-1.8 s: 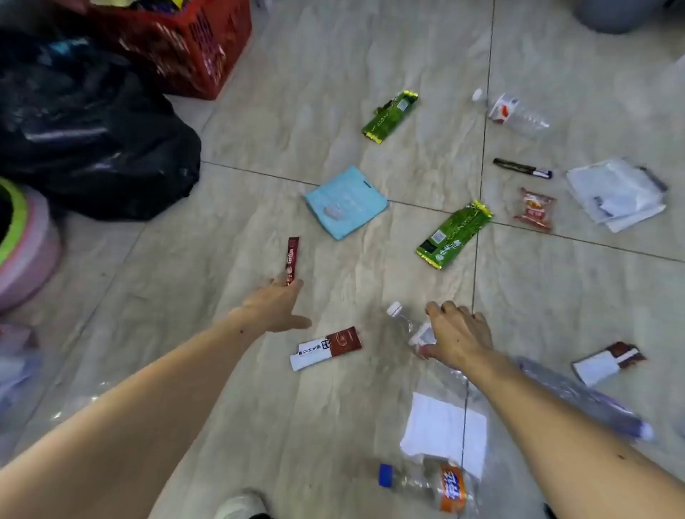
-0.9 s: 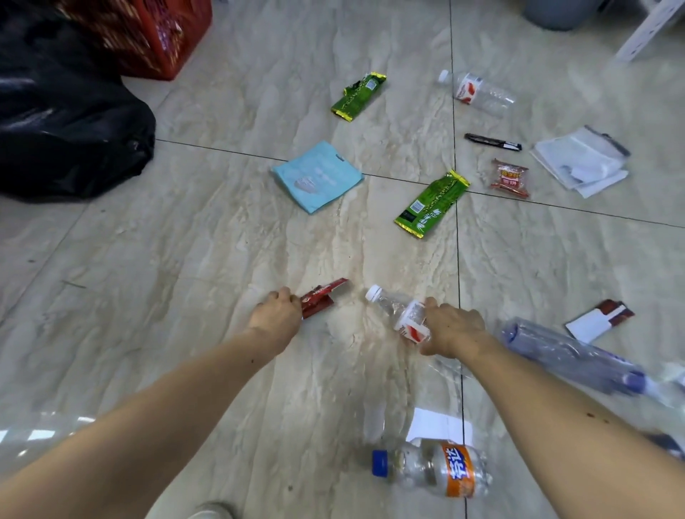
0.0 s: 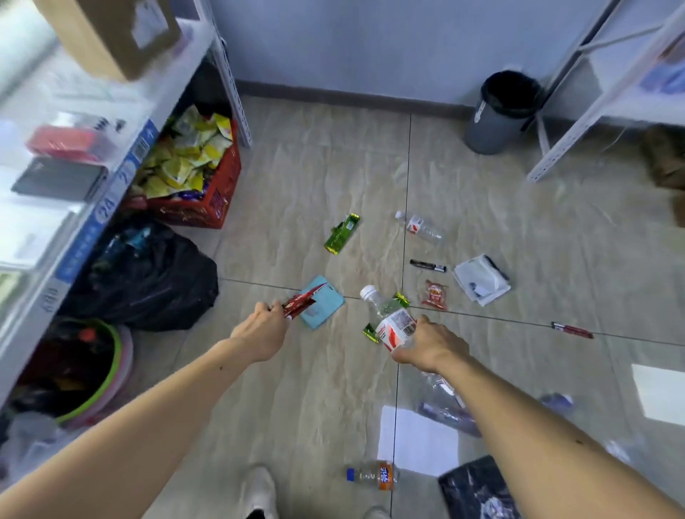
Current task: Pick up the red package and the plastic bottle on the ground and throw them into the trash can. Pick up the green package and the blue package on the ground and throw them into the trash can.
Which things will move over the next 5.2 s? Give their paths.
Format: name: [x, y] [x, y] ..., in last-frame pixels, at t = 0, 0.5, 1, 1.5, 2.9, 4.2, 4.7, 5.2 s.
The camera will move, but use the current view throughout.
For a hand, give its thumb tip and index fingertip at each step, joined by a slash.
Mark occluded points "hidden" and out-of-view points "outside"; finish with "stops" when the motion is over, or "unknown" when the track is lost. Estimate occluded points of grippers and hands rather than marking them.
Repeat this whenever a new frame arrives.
slim red stick packet: [304, 297] [248, 142] [327, 13] outside [524, 53] hidden hidden hidden
dark red and white packet: [299, 308] [230, 131] outside outside hidden hidden hidden hidden
clear bottle with red and white label: [398, 330] [376, 207] [430, 72] outside [527, 66] hidden hidden hidden
left hand: [287, 316]/[275, 316] [213, 147]/[213, 152] [304, 6]/[297, 22] outside [518, 50]/[519, 53] [533, 37]/[535, 51] [430, 97]/[432, 114] [371, 176]/[378, 191]
right hand: [392, 352]/[417, 331] [363, 228]/[396, 218] [421, 74]/[446, 82] outside/[479, 1] [535, 58]/[536, 72] [505, 55]/[500, 57] [367, 111]/[366, 129] [322, 192]/[323, 218]

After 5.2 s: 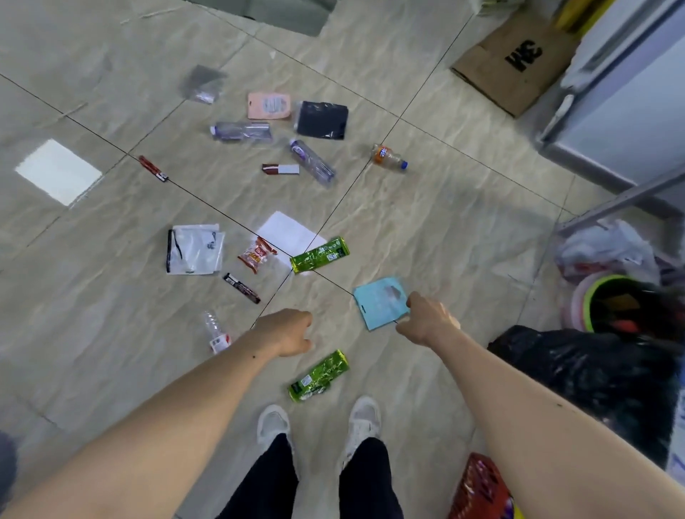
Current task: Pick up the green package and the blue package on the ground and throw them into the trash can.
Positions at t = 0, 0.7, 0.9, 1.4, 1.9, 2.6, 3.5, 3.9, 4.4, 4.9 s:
green snack wrapper: [320, 256] [320, 256] [320, 256] [326, 257] [321, 257] [322, 298] [84, 344] outside outside outside
torn green snack wrapper: [319, 376] [319, 376] [319, 376] [319, 376] [319, 376] [308, 330] [114, 413] outside outside outside
light blue pouch: [381, 303] [381, 302] [380, 298] [347, 283] [348, 283] [353, 292] [153, 311] outside outside outside
left hand: [310, 341]/[306, 324] [325, 373]/[345, 333] [324, 353]/[339, 315] [321, 278]/[309, 252] [309, 274]/[301, 267] [316, 320]/[305, 318] [62, 396]/[64, 401] outside outside outside
right hand: [404, 323]/[409, 293] [368, 322]/[374, 305] [364, 320]/[371, 302] [353, 296]/[368, 269] [361, 292]/[372, 275] [371, 295]/[373, 288] [176, 284]/[181, 286] outside outside outside

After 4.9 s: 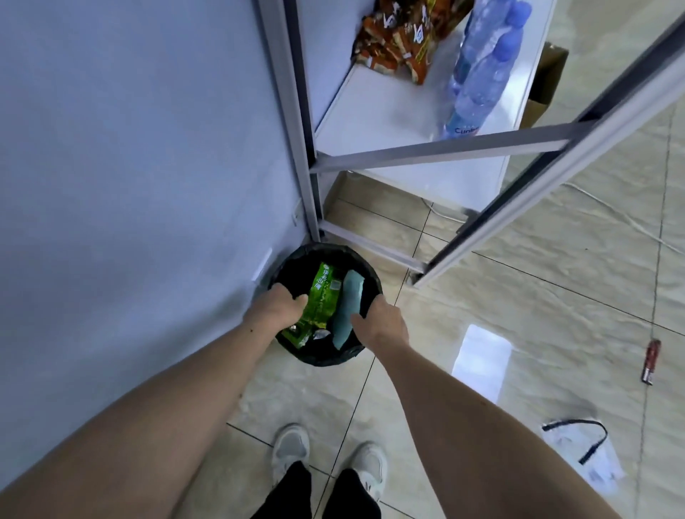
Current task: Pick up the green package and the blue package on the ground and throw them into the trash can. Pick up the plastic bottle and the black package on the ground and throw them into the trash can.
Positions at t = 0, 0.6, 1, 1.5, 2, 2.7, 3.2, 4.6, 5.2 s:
green snack wrapper: [323, 294] [331, 304] [336, 311] stops
torn green snack wrapper: [302, 326] hidden hidden hidden hidden hidden hidden hidden [332, 407]
slim black stick packet: outside outside outside outside outside outside outside outside [440, 484]
small red and clear snack wrapper: outside outside outside outside outside outside outside outside [424, 474]
left hand: [304, 294]/[283, 299] [407, 313]/[388, 309] [569, 512]/[544, 482] outside outside outside/[494, 496] outside/[517, 474] outside [335, 502]/[267, 458]
right hand: [362, 315]/[373, 311] [511, 419]/[507, 411] outside outside outside outside outside outside [445, 485]/[436, 476]

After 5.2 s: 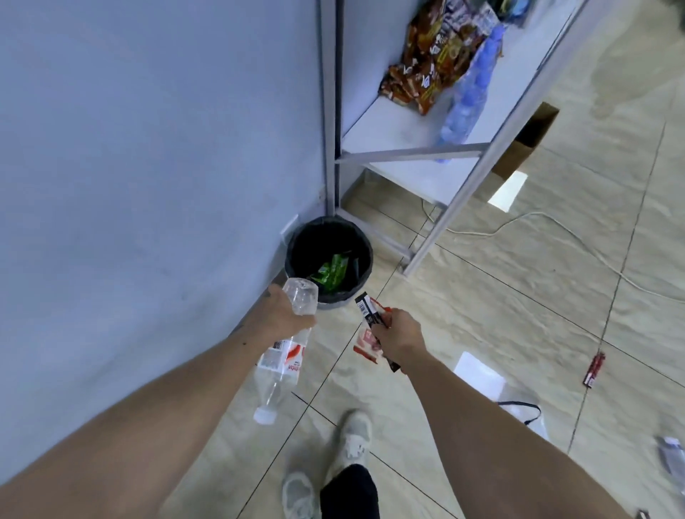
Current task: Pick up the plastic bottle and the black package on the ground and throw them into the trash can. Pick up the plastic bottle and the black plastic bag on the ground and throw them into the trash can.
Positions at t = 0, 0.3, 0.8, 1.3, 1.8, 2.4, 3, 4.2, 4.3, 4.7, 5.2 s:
clear bottle with red and white label: [284, 352] [295, 290] [314, 261] [319, 240] hidden hidden hidden hidden hidden hidden hidden
slim black stick packet: [377, 329] [360, 265] hidden hidden hidden hidden hidden hidden hidden hidden hidden
small red and clear snack wrapper: [371, 337] [359, 279] [349, 251] hidden hidden hidden hidden hidden hidden hidden hidden
left hand: [315, 321]/[281, 299] [317, 258]/[291, 253] [325, 242]/[306, 230] [342, 228]/[330, 225] [438, 263]/[430, 259] outside outside outside outside outside outside
right hand: [379, 327]/[376, 327] [362, 270]/[366, 275] [349, 254]/[358, 257] [382, 255]/[386, 251] [496, 348]/[499, 342] outside outside outside outside outside outside

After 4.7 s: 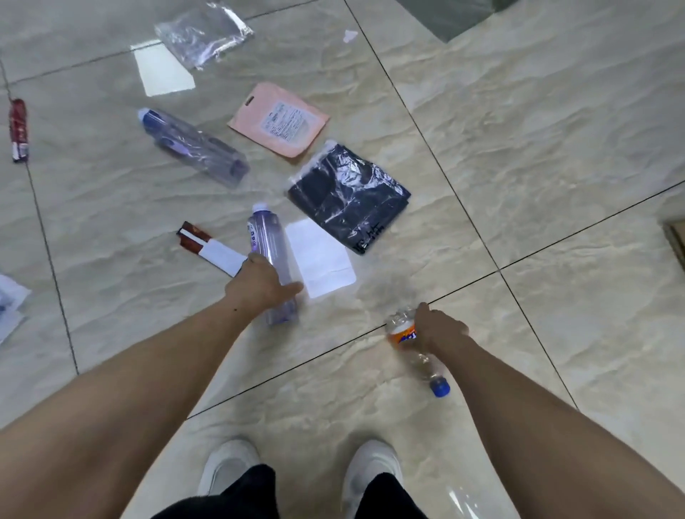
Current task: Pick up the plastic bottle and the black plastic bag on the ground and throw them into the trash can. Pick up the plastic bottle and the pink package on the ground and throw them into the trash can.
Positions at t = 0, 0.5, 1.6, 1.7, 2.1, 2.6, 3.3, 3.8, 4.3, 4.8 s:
clear bottle with purple label: [272, 264] [265, 234] [163, 206] [50, 199] hidden hidden hidden hidden hidden hidden
orange-label bottle with blue cap: [417, 351] [374, 251] [342, 205] [301, 191] hidden hidden hidden hidden hidden hidden
flat black plastic bag: [349, 197] [348, 190] [329, 189] [267, 169] hidden hidden hidden hidden hidden hidden
left hand: [301, 286]/[254, 262] [280, 261]/[247, 241] [182, 235]/[130, 208] [65, 231]/[13, 216] unknown
right hand: [395, 346]/[421, 318] [347, 252]/[367, 239] [298, 197]/[333, 200] [232, 182]/[285, 179] unknown

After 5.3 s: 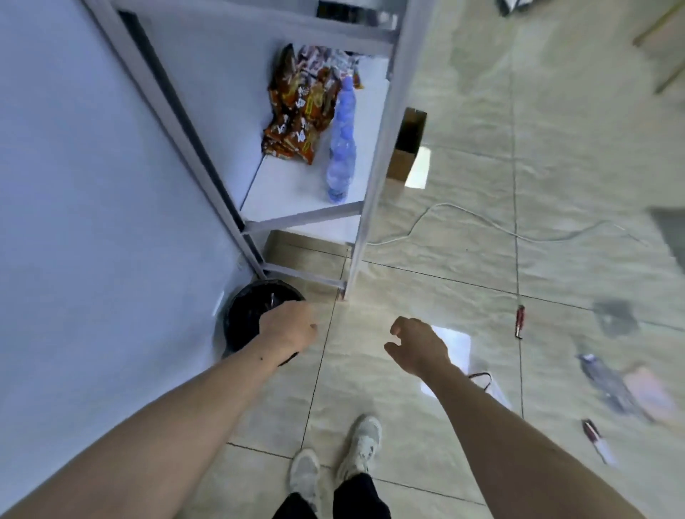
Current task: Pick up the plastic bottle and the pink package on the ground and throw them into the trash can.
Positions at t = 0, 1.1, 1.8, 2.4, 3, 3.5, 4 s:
clear bottle with blue-purple label: [607, 383] [607, 383] [607, 383] [607, 383] [609, 384] [574, 378] [572, 338]
pink pouch: [650, 393] [650, 393] [650, 393] [650, 393] [650, 393] [644, 393] [620, 330]
small clear plastic bag: [615, 318] [615, 318] [615, 318] [615, 318] [615, 318] [615, 318] [633, 326]
left hand: [314, 319]/[308, 321] outside outside outside [665, 390]/[635, 379] [617, 384]/[590, 372] [612, 348]/[592, 334]
right hand: [390, 341]/[392, 328] outside outside outside outside/[676, 366] [648, 380]/[632, 369] [628, 323]/[623, 310]

